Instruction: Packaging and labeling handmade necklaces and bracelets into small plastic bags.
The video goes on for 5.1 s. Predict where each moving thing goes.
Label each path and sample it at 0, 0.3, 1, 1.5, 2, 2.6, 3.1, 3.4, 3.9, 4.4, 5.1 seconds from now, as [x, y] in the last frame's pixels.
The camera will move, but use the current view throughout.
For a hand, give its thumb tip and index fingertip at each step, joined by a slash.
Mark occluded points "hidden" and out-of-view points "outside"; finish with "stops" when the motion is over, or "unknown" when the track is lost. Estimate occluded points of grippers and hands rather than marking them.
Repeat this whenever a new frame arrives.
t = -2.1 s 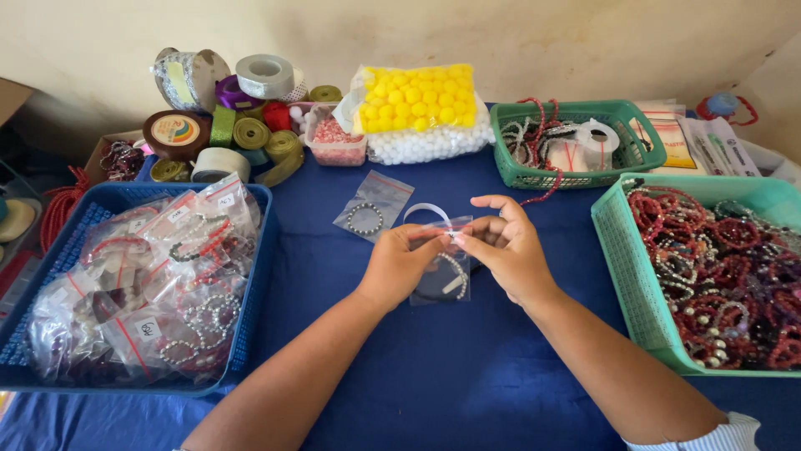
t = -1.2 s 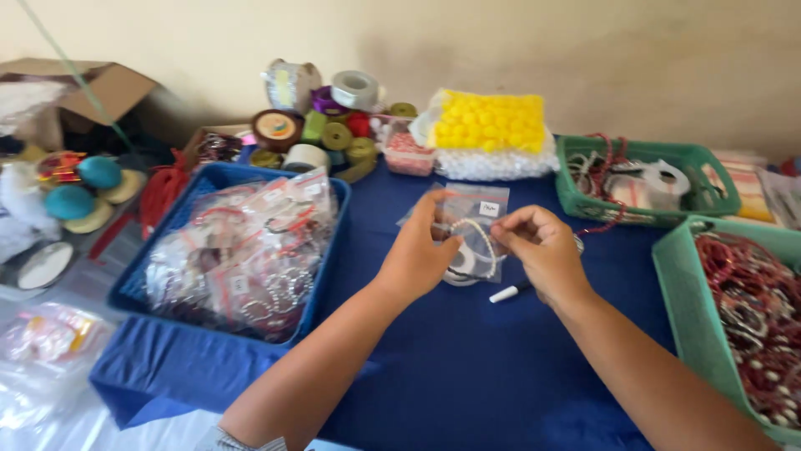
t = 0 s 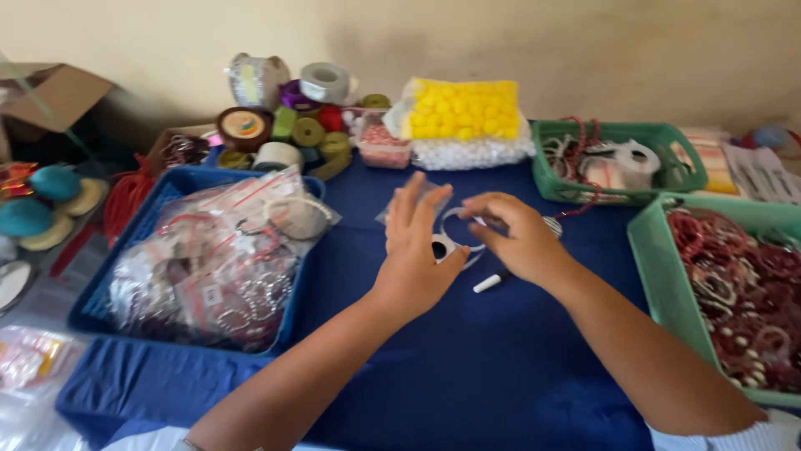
roll of white label stickers: [439, 251] [462, 249] [471, 247] [465, 247] [464, 246] [469, 251] [467, 254] [466, 255] [465, 255] [466, 255] [465, 246]
black marker pen: [501, 276] [515, 269] [542, 262] [524, 267] [537, 255] [542, 242] [547, 245] [541, 249] [538, 250] [541, 249] [520, 258]
white marker cap: [487, 283] [489, 283] [542, 293] [526, 296] [537, 285] [604, 263] [599, 253] [591, 250] [582, 250] [585, 251] [519, 302]
left hand: [464, 253]/[446, 191] [460, 226]/[465, 200] [475, 260]/[474, 253] [475, 254]/[475, 253] [474, 256]/[469, 253] [479, 262]/[472, 260] [473, 261]/[475, 254] [472, 262]/[474, 257] [473, 264]/[474, 258] [472, 263]/[473, 258] [478, 246]/[478, 242]
right hand: [473, 230]/[467, 210] [537, 274]/[519, 253] [522, 242]/[523, 226] [494, 259]/[499, 252] [515, 258]/[526, 251] [544, 227]/[515, 230] [509, 250]/[513, 247] [508, 254]/[508, 255] [502, 257]/[505, 258] [504, 256]/[507, 258] [513, 239]/[509, 230]

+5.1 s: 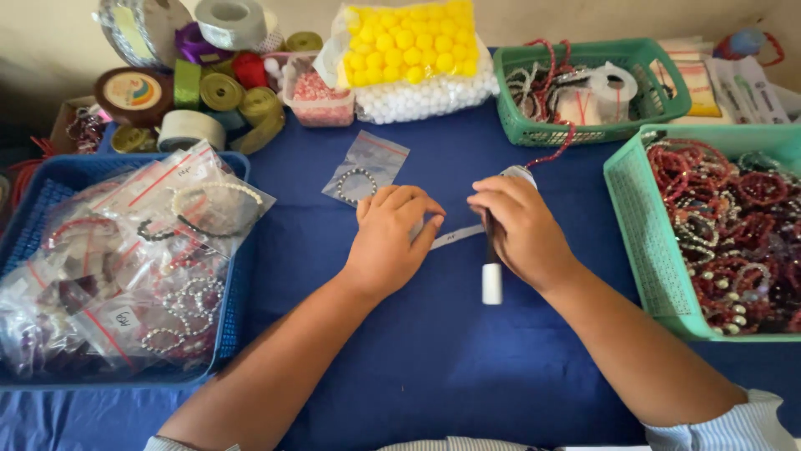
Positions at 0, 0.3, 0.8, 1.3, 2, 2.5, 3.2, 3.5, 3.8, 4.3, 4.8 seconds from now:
zip bag with black and silver bead bracelet: [364, 172] [364, 172] [364, 172] [364, 172] [364, 172] [364, 172] [364, 172] [364, 172] [364, 172] [377, 165] [381, 173]
roll of white label stickers: [421, 236] [422, 238] [426, 239] [426, 236] [428, 237] [433, 232] [428, 238] [428, 238] [423, 232] [405, 237] [405, 237]
black marker pen: [489, 241] [468, 215] [459, 218] stops
white marker cap: [492, 283] [435, 236] stops
small white handwritten label: [453, 236] [451, 236] [447, 236] [455, 229] [451, 229] [448, 228] [458, 228] [443, 206] [429, 186] [409, 157] [408, 155]
left hand: [439, 222]/[439, 218] [454, 241]/[438, 230] [438, 243]/[443, 215] [438, 239]/[438, 231] [439, 234]/[444, 231] [439, 232]/[443, 229] [451, 238]/[449, 229] [448, 232]/[444, 223] [436, 221]/[434, 215] [387, 173]/[356, 152] [392, 173]/[349, 127]
right hand: [479, 209]/[474, 200] [489, 208]/[480, 193] [472, 232]/[468, 219] [467, 232]/[472, 225] [448, 240]/[463, 229] [464, 233]/[473, 225] [466, 233]/[476, 227] [456, 241]/[459, 226] [449, 221]/[448, 211] [417, 154]/[421, 151] [414, 153]/[418, 151]

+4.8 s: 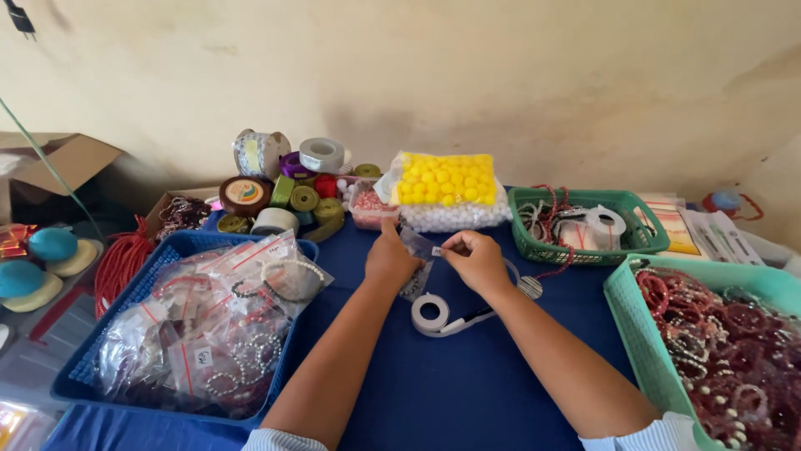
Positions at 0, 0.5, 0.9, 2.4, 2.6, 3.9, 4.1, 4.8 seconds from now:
zip bag with black and silver bead bracelet: [416, 263] [437, 255] [463, 309] [463, 322] [462, 320] [463, 318] [463, 313] [374, 260]
small white handwritten label: [438, 252] [463, 246] [481, 287] [476, 296] [474, 294] [478, 293] [478, 286] [380, 239]
left hand: [424, 264]/[395, 225] [446, 240]/[442, 239] [465, 279]/[474, 283] [467, 296]/[475, 296] [464, 293]/[473, 292] [467, 303]/[471, 296] [467, 301]/[470, 294] [377, 272]/[334, 226]
right hand: [443, 250]/[446, 250] [473, 248]/[472, 243] [491, 287]/[489, 282] [484, 291]/[489, 272] [485, 292]/[490, 269] [491, 290]/[494, 271] [492, 290]/[494, 269] [389, 261]/[393, 242]

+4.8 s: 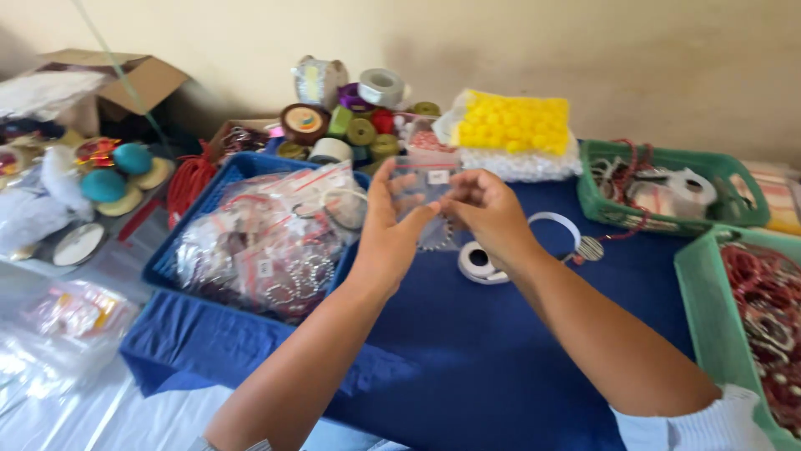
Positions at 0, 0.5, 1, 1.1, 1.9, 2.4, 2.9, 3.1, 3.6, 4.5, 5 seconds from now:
zip bag with black and silver bead bracelet: [427, 204] [335, 221] [317, 236] stops
roll of white label stickers: [478, 261] [478, 261] [478, 261] [478, 261] [513, 260] [500, 268] [500, 257] [501, 258] [502, 256] [510, 264] [493, 264]
black marker pen: hidden [543, 267] [543, 267] [543, 267] [568, 228] [568, 214] [625, 187] [608, 196] [590, 199] [592, 208] [582, 249]
white marker cap: hidden hidden [506, 272] [506, 272] [522, 257] [520, 239] [514, 235] [514, 235] [517, 235] [528, 236] [549, 241]
left hand: [433, 209]/[395, 161] [326, 207]/[219, 170] [481, 242]/[453, 178] [512, 257]/[504, 195] [522, 264]/[516, 257] [518, 245]/[513, 242] [518, 243]/[511, 236] [521, 244]/[511, 236] [525, 244]/[515, 236] [533, 249]/[525, 236] [499, 295]/[508, 250]
right hand: [445, 202]/[450, 183] [351, 199]/[350, 167] [503, 229]/[504, 211] [534, 241]/[534, 223] [554, 261]/[542, 247] [559, 253]/[542, 231] [592, 223]/[598, 208] [581, 228]/[586, 214] [567, 233]/[570, 221] [573, 228]/[569, 221] [565, 283]/[566, 245]

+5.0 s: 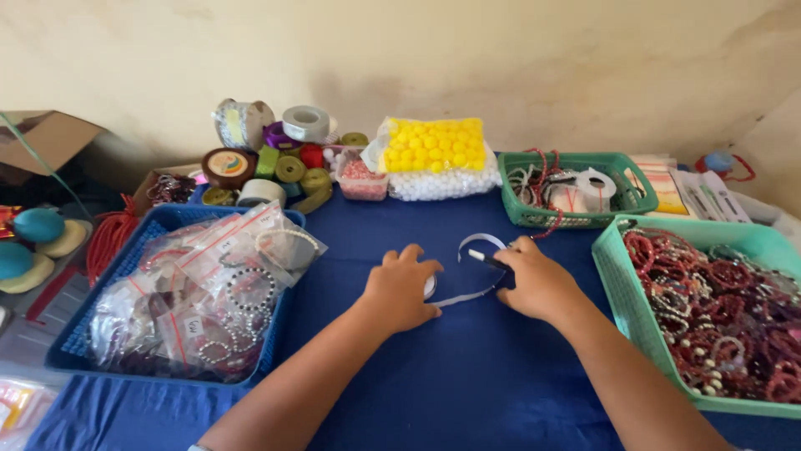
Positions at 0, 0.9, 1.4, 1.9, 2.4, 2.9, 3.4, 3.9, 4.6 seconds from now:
zip bag with white pearl bracelet: [288, 249] [288, 249] [288, 249] [288, 249] [288, 249] [290, 241] [268, 265] [245, 289] [245, 289]
roll of white label stickers: [425, 287] [367, 221] [366, 227] [360, 212] [345, 230] stops
black marker pen: [498, 264] [399, 223] [394, 234] [379, 217] [391, 217] [404, 217] stops
white marker cap: [477, 256] [377, 218] [378, 234] hidden hidden hidden [371, 221] stops
left hand: [437, 315]/[441, 270] [365, 244]/[359, 229] [360, 236]/[356, 207] [362, 235]/[360, 213] [396, 232]/[392, 195] [333, 273]/[326, 246] [315, 286]/[298, 227] [394, 283]/[390, 248] [501, 273]/[501, 262]
right hand: [499, 293]/[495, 257] [397, 229]/[402, 225] [407, 245]/[405, 233] [392, 222]/[391, 221] [396, 229]/[393, 219] [328, 253]/[320, 236] [298, 281]/[289, 267] [402, 287]/[399, 270] [531, 318]/[526, 295]

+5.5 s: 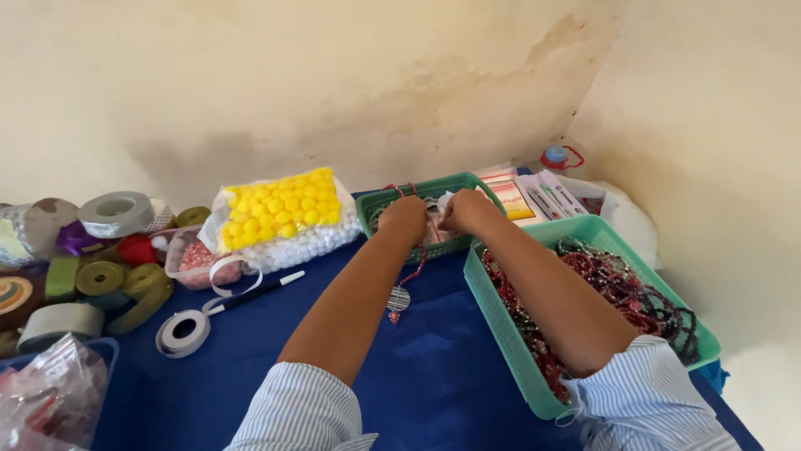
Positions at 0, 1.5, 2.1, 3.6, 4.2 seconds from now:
empty clear zip bag: [438, 219] [437, 201] [330, 297] [294, 327] [287, 335]
left hand: [417, 221]/[419, 219] [417, 199]/[413, 198] [306, 283]/[309, 275] [316, 330]/[316, 326] [312, 333]/[311, 328]
right hand: [444, 229]/[451, 223] [451, 190]/[446, 188] [366, 273]/[358, 265] [331, 328]/[327, 317] [328, 329]/[323, 320]

